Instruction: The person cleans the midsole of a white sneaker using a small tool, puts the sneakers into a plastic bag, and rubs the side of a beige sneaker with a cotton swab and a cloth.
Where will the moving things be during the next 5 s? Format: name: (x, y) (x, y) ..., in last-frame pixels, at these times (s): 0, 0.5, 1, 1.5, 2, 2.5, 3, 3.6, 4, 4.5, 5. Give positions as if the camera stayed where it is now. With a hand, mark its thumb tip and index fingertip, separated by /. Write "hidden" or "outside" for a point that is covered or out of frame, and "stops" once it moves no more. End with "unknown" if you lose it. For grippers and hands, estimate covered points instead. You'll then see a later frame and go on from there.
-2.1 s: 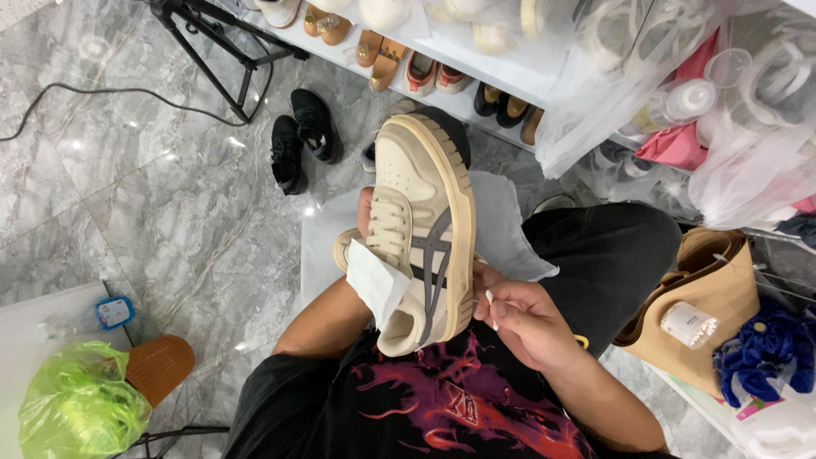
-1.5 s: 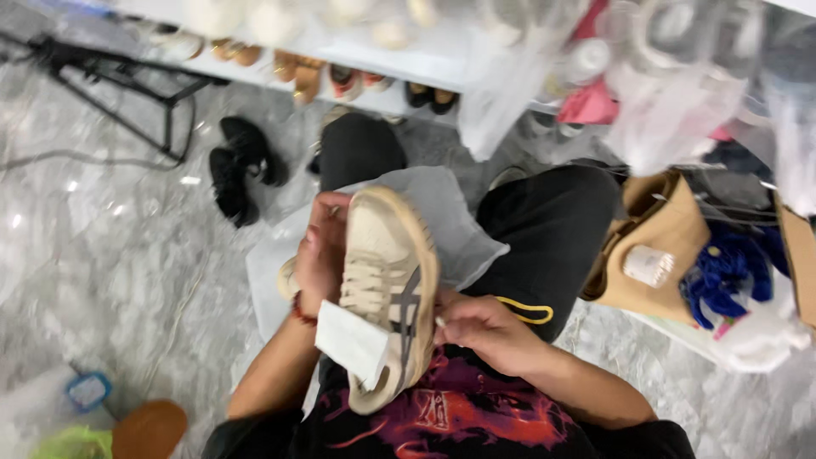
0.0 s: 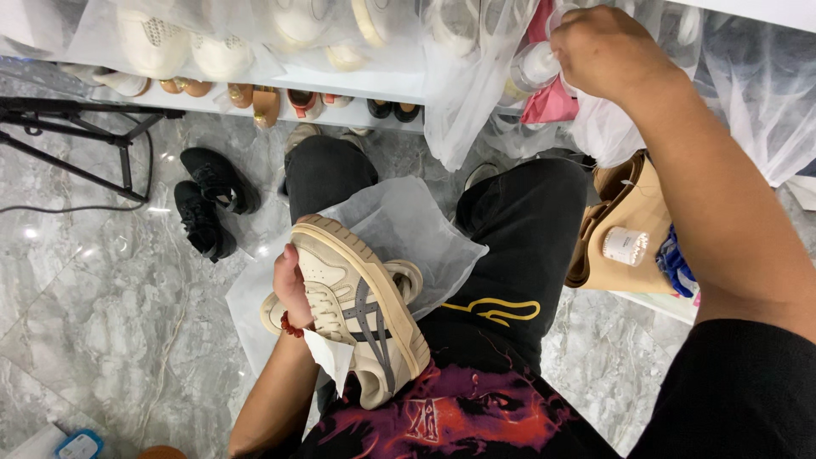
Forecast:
beige sneaker with grey stripes: (360, 307) (357, 306) (364, 315) (378, 328) (379, 328) (377, 330) (378, 331) (373, 339) (377, 333) (338, 305) (321, 250)
cotton swab: hidden (558, 49) (500, 164) (417, 326) (418, 322) (421, 353) (417, 357) (423, 353) (420, 318) (447, 288) (448, 301)
left hand: (284, 245)/(319, 228) (280, 247)/(313, 228) (301, 263)/(340, 230) (320, 247)/(362, 232) (318, 251)/(359, 238) (310, 254)/(353, 237) (314, 260)/(353, 231) (314, 278)/(364, 246) (315, 274)/(365, 246) (251, 231)/(311, 213) (213, 178)/(268, 157)
right hand: (562, 49)/(564, 51) (560, 50)/(575, 55) (527, 167)/(526, 164) (420, 329)/(438, 329) (419, 331)/(449, 334) (422, 348)/(457, 348) (419, 349)/(445, 350) (422, 348)/(452, 349) (424, 324)/(453, 330) (445, 294)/(455, 299) (446, 301)/(450, 298)

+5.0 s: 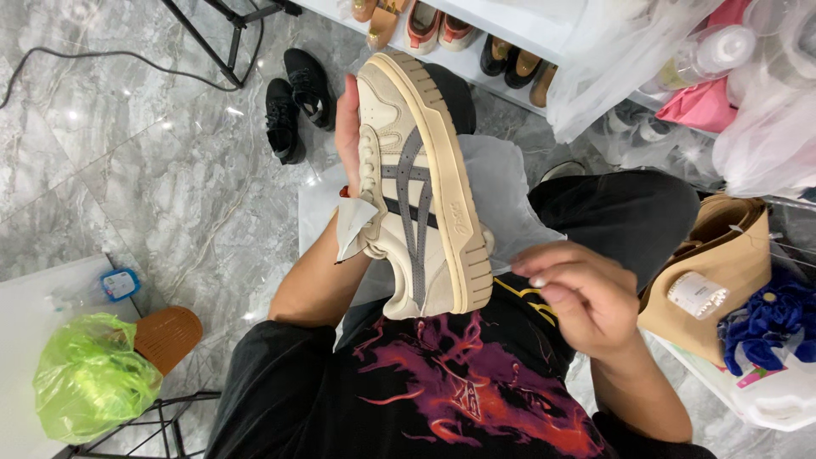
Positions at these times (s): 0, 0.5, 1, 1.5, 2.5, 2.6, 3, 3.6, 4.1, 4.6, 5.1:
beige sneaker with grey stripes: (418, 189) (426, 170) (435, 166) (451, 161) (530, 135) (538, 137) (556, 167) (557, 178) (561, 186) (557, 192) (515, 174)
cotton swab: (539, 283) (535, 295) (527, 303) (501, 277) (643, 261) (663, 256) (660, 244) (647, 244) (649, 235) (671, 253) (598, 290)
left hand: (346, 79)/(408, 75) (334, 77)/(400, 62) (350, 77)/(416, 73) (360, 96)/(416, 84) (396, 135)/(403, 77) (427, 179)/(406, 91) (459, 229)/(427, 146) (476, 249)/(434, 167) (499, 268)/(443, 184) (484, 266)/(435, 171) (400, 179)/(418, 138)
right hand: (539, 281)/(540, 281) (533, 292)/(530, 282) (523, 298)/(524, 284) (495, 278)/(511, 264) (637, 263)/(612, 255) (659, 258)/(628, 251) (675, 238)/(634, 242) (666, 241)/(628, 247) (671, 233)/(632, 236) (682, 248)/(641, 249) (576, 288)/(580, 276)

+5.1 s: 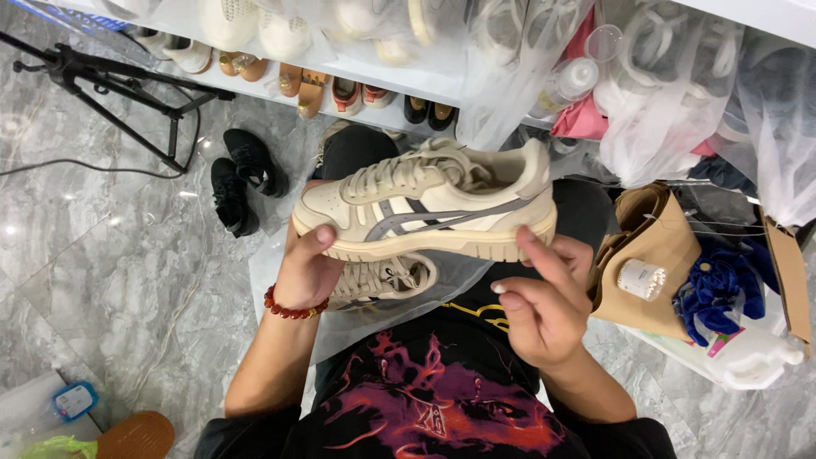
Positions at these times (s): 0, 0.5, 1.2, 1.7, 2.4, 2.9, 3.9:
beige sneaker with grey stripes: (427, 204) (418, 204) (352, 170) (335, 178) (325, 197) (350, 246) (313, 180)
beige sneaker with grey stripes: (376, 278) (376, 278) (376, 278) (376, 278) (376, 278) (360, 314) (375, 211)
cotton swab: (500, 289) (507, 282) (601, 105) (588, 64) (596, 65) (596, 65) hidden
left hand: (327, 228)/(343, 189) (317, 220)/(339, 185) (265, 209)/(292, 181) (257, 225)/(277, 194) (268, 252)/(248, 201) (318, 292)/(291, 244) (348, 308)/(338, 305)
right hand: (499, 292)/(504, 280) (511, 281)/(512, 270) (607, 117)/(600, 110) (606, 69)/(598, 59) (431, 306)/(407, 264) (427, 312)/(393, 271) (389, 151)/(374, 149)

